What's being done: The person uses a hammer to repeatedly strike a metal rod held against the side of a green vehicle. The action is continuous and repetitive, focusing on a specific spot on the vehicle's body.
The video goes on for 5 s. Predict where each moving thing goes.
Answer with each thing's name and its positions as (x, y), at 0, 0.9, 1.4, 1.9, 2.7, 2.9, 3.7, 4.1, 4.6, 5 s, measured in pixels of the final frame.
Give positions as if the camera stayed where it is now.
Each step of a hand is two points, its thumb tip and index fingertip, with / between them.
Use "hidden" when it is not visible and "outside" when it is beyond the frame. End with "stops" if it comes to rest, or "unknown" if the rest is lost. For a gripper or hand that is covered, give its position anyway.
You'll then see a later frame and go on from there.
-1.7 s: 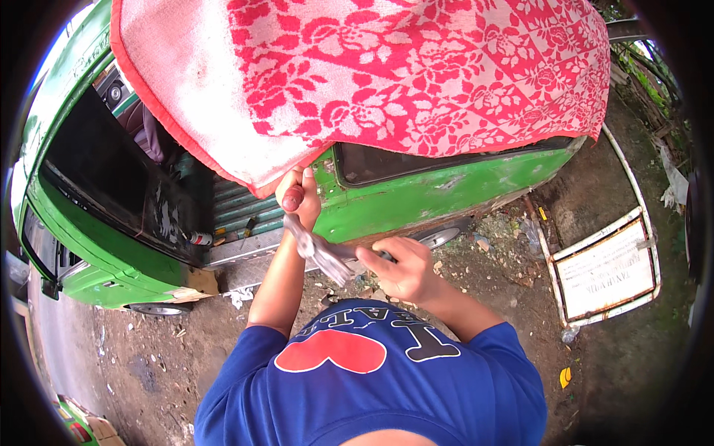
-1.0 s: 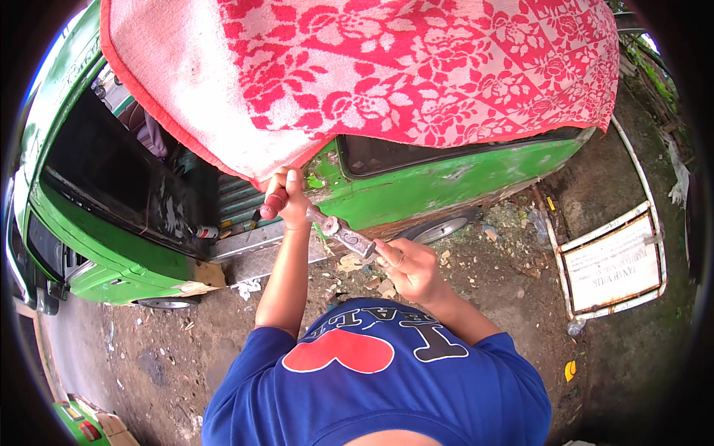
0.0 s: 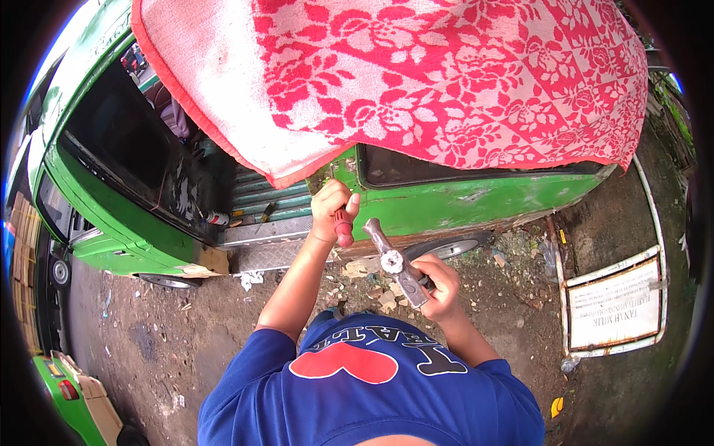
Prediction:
red-handled screwdriver: (343, 224) (350, 224) (356, 213) (355, 211) (355, 217) (344, 212) (347, 229) (358, 224) stops
metal hammer with dark grip: (408, 274) (418, 290) (402, 300) (379, 284) (377, 286) (386, 295) (389, 289) (373, 315) (375, 315) (356, 285)
left hand: (359, 195)/(346, 204) (368, 220)/(344, 214) (371, 198)/(348, 202) (368, 195)/(348, 200) (367, 191)/(349, 198) (357, 185)/(341, 195) (363, 204)/(342, 209) (370, 200)/(347, 205) (368, 194)/(346, 201) (367, 193)/(345, 201)
right hand: (414, 284)/(412, 266) (408, 310)/(408, 300) (390, 319)/(401, 297) (383, 307)/(383, 286) (384, 295)/(384, 279) (385, 293)/(390, 276) (378, 304)/(387, 285) (357, 321)/(371, 310) (359, 320)/(371, 307) (352, 304)/(356, 289)

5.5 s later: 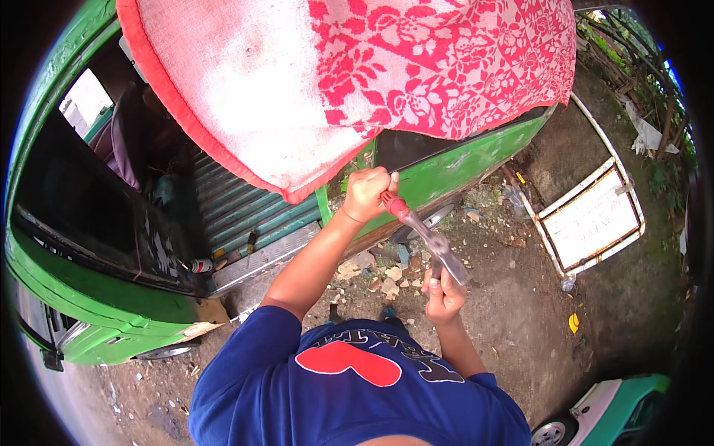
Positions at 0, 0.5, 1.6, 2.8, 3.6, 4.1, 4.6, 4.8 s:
red-handled screwdriver: (392, 202) (388, 201) (383, 220) (355, 213) (362, 221) (369, 218) (368, 208) (375, 208)
metal hammer with dark grip: (437, 263) (437, 269) (456, 265) (400, 278) (436, 276) (417, 278) (399, 272) (408, 280)
left hand: (397, 174)/(378, 189) (395, 173)/(376, 188) (392, 190)/(372, 200) (374, 186)/(361, 199) (382, 192)/(366, 200) (386, 190)/(369, 198) (385, 179)/(367, 189) (391, 187)/(372, 193)
right hand: (436, 282)/(435, 267) (430, 279)/(431, 273) (446, 286)/(458, 264) (418, 287)/(409, 276) (432, 295)/(436, 278) (424, 293)/(426, 279) (413, 285)/(407, 275) (417, 290)/(418, 283)

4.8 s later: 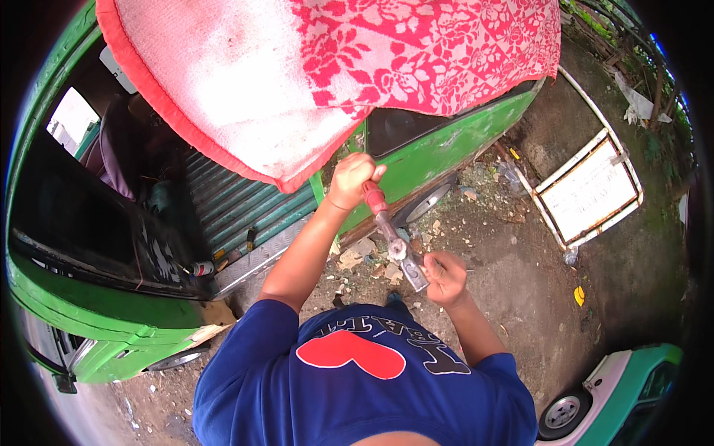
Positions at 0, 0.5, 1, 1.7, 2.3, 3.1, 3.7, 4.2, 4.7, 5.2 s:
red-handled screwdriver: (371, 193) (383, 202) (384, 200) (387, 177) (385, 168) (390, 201) (381, 202) (400, 190) (410, 173) (407, 181)
metal hammer with dark grip: (411, 262) (442, 257) (440, 255) (465, 260) (461, 228) (477, 237) (462, 239) (476, 241) (479, 238) (464, 232)
left hand: (385, 171)/(366, 178) (392, 177)/(369, 185) (392, 171)/(373, 181) (393, 153)/(373, 168) (391, 148)/(373, 160) (395, 176)/(377, 184) (390, 173)/(370, 183) (407, 174)/(390, 177) (406, 172)/(402, 168) (409, 177)/(393, 177)
right hand: (421, 273)/(421, 264) (438, 275)/(438, 261) (438, 275)/(443, 252) (454, 273)/(460, 250) (455, 256)/(471, 223) (469, 259)/(478, 232) (454, 264)/(464, 236) (469, 264)/(478, 238) (474, 259)/(480, 235) (457, 256)/(470, 230)

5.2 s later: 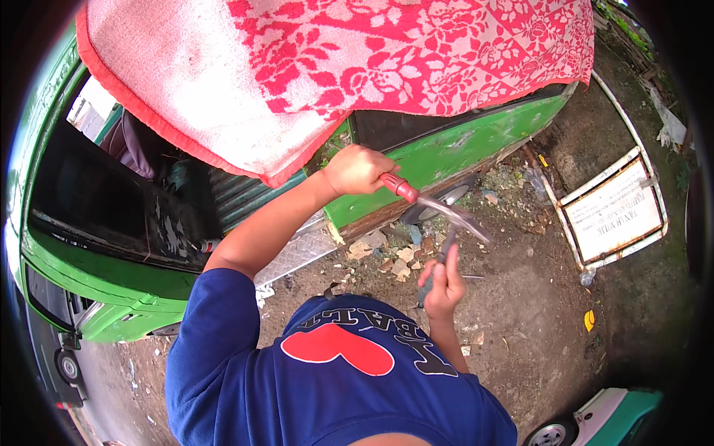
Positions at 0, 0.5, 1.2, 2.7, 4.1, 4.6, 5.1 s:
red-handled screwdriver: (393, 182) (393, 174) (409, 163) (413, 151) (402, 188) (394, 190) (398, 178)
metal hammer with dark grip: (447, 243) (449, 230) (476, 229) (473, 199) (475, 213) (472, 223) (465, 224)
left hand: (395, 178)/(378, 176) (388, 173)/(385, 168) (396, 164)/(395, 162) (399, 156)/(397, 155) (394, 185)/(391, 174) (398, 186)/(375, 179) (403, 169)/(385, 170)
right hand: (437, 267)/(454, 242) (441, 257)/(453, 230) (465, 247)/(478, 226) (467, 217)/(478, 191) (473, 229)/(480, 208) (470, 239)/(476, 219) (462, 242)/(472, 219)

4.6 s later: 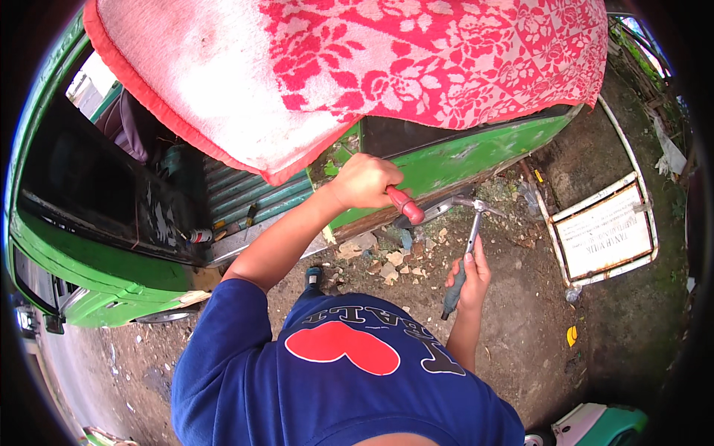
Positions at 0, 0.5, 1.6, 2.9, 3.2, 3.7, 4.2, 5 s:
red-handled screwdriver: (399, 200) (405, 187) (420, 167) (422, 168) (424, 168) (424, 167) (423, 166) (405, 196)
metal hammer with dark grip: (472, 237) (465, 238) (497, 238) (484, 224) (467, 221) (464, 218) (464, 217) (468, 237)
left hand: (404, 195)/(381, 187) (411, 179)/(392, 178) (408, 167)/(406, 163) (407, 167)/(403, 166) (407, 167)/(403, 166) (405, 167)/(402, 167) (405, 166)/(401, 166) (408, 184)/(393, 185)
right hand: (468, 254)/(476, 234) (461, 257)/(472, 234) (476, 245)/(491, 224) (474, 236)/(487, 217) (468, 239)/(479, 219) (458, 232)/(469, 214) (457, 232)/(468, 214) (460, 253)/(472, 233)

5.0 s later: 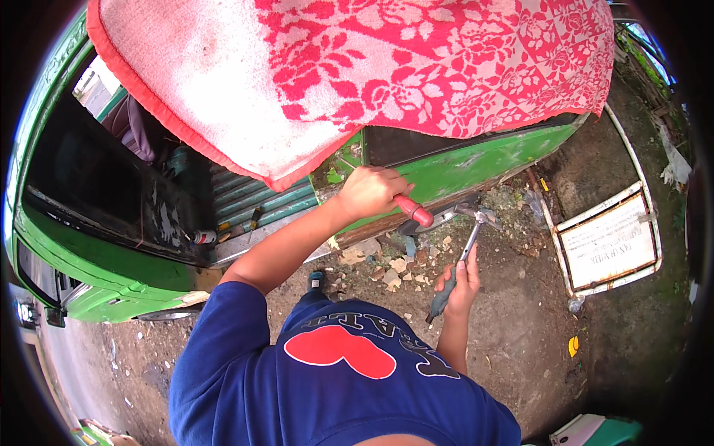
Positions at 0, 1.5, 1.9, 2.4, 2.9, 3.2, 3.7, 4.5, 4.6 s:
red-handled screwdriver: (406, 205) (376, 212) (374, 211) (376, 206) (393, 198) (377, 203) (341, 227) (315, 277) (313, 279)
metal hammer with dark grip: (469, 246) (453, 261) (451, 258) (450, 253) (456, 237) (476, 253) (419, 263) (397, 272) (396, 273)
left hand: (409, 193)/(394, 193) (389, 198)/(365, 200) (388, 197)/(363, 200) (389, 191)/(365, 195) (403, 186)/(381, 191) (389, 192)/(368, 197) (347, 228)/(346, 223) (325, 277)/(325, 269) (322, 280)/(323, 270)
right hand: (461, 263)/(473, 243) (449, 280)/(458, 256) (446, 277)/(455, 252) (445, 273)/(454, 248) (453, 262)/(459, 232) (468, 277)/(475, 250) (416, 282)/(416, 264) (394, 288)/(394, 280) (393, 289)/(393, 282)

